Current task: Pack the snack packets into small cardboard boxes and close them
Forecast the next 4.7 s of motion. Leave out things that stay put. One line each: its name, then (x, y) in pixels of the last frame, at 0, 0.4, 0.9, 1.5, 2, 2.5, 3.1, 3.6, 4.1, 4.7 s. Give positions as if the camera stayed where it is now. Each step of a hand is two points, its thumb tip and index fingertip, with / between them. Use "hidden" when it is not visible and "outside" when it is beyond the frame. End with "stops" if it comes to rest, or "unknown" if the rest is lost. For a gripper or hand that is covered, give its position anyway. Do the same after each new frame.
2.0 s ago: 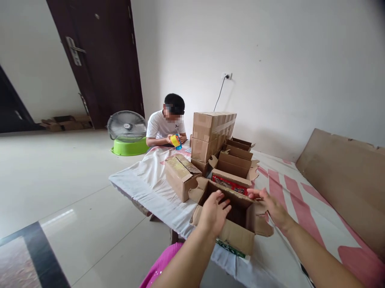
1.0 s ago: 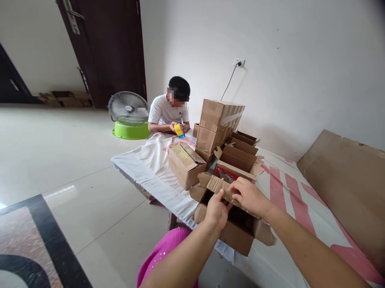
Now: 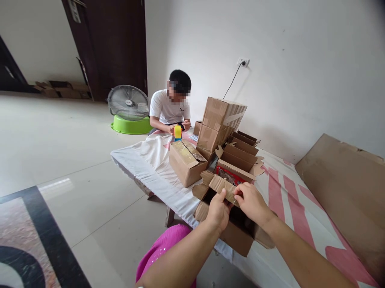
open cardboard box with taped flap: (231, 216) (230, 215) (228, 214) (232, 215) (237, 216) (235, 217) (232, 213) (229, 207) (235, 212) (232, 213)
green utility knife: hidden hidden hidden (307, 276) (301, 274) (280, 244) (258, 216) (259, 234) (269, 212) (240, 205)
left hand: (226, 187)/(228, 186) (227, 188)/(229, 186) (236, 194)/(234, 192) (246, 204)/(232, 188) (251, 209)/(239, 200) (251, 209)/(241, 199) (249, 207)/(240, 199) (245, 204)/(238, 195) (253, 210)/(242, 200) (251, 209)/(244, 204)
right hand: (238, 195)/(235, 196) (247, 202)/(239, 201) (245, 208)/(239, 208) (256, 195)/(249, 193) (308, 285)/(303, 276) (280, 226)/(270, 215) (262, 216)/(253, 202) (251, 212)/(243, 200) (255, 206)/(258, 190) (245, 202)/(241, 203)

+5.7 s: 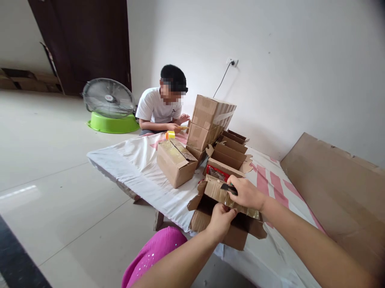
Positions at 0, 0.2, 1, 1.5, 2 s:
open cardboard box with taped flap: (226, 214) (219, 210) (221, 208) (219, 209) (224, 209)
green utility knife: (230, 189) (234, 196) (240, 191) (237, 199) (265, 223)
left hand: (241, 205)/(232, 212) (236, 201)/(230, 203) (234, 199)/(231, 198) (235, 201)/(234, 200) (239, 207)/(236, 204)
right hand: (232, 192)/(229, 189) (233, 197)/(229, 194) (236, 192)/(241, 192) (239, 200)/(240, 202) (235, 182)/(237, 191)

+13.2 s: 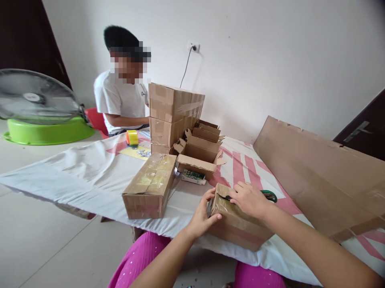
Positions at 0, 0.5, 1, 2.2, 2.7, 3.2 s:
green utility knife: (265, 195) (288, 220) (300, 253) stops
taped cardboard box with torn flap: (241, 219) (246, 215) (250, 217) (248, 223) stops
left hand: (220, 216)/(216, 197) (221, 213)/(219, 199) (221, 214)/(221, 200) (216, 210)/(221, 210) (207, 210)/(211, 210) (212, 213)/(216, 213)
right hand: (233, 200)/(232, 197) (283, 220)/(278, 220) (287, 222)/(273, 215) (278, 229)/(279, 217) (277, 255)/(286, 239) (262, 244)/(267, 233)

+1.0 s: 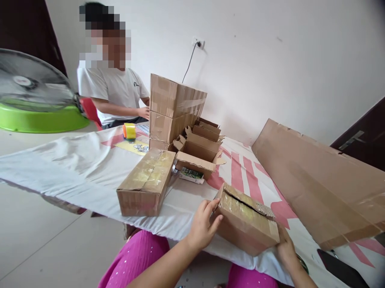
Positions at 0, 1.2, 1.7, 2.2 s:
left hand: (219, 215)/(220, 200) (214, 210)/(219, 211) (205, 210)/(210, 210) (210, 214)/(213, 214)
right hand: (284, 226)/(270, 218) (276, 233)/(276, 220) (274, 259)/(283, 243) (259, 247)/(265, 237)

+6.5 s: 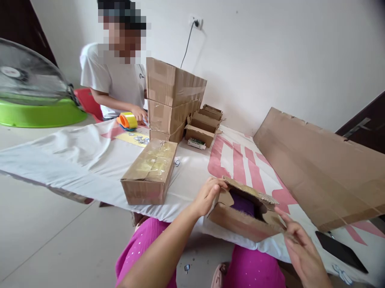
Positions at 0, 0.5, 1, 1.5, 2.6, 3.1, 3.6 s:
taped cardboard box with torn flap: (247, 211) (243, 219) (246, 225) (243, 208) (242, 203) (240, 202) (235, 197)
purple packet: (243, 205) (243, 205) (243, 205) (243, 205) (244, 198) (236, 187) hidden
left hand: (218, 184)/(228, 188) (230, 223)/(234, 196) (228, 226)/(233, 199) (231, 227)/(231, 182) (219, 216)/(217, 175) (221, 215)/(226, 191) (216, 207)/(216, 175)
right hand: (288, 233)/(286, 234) (263, 237)/(258, 226) (288, 226)/(282, 221) (247, 212)/(246, 202) (239, 197)/(245, 192) (238, 184)/(243, 180) unknown

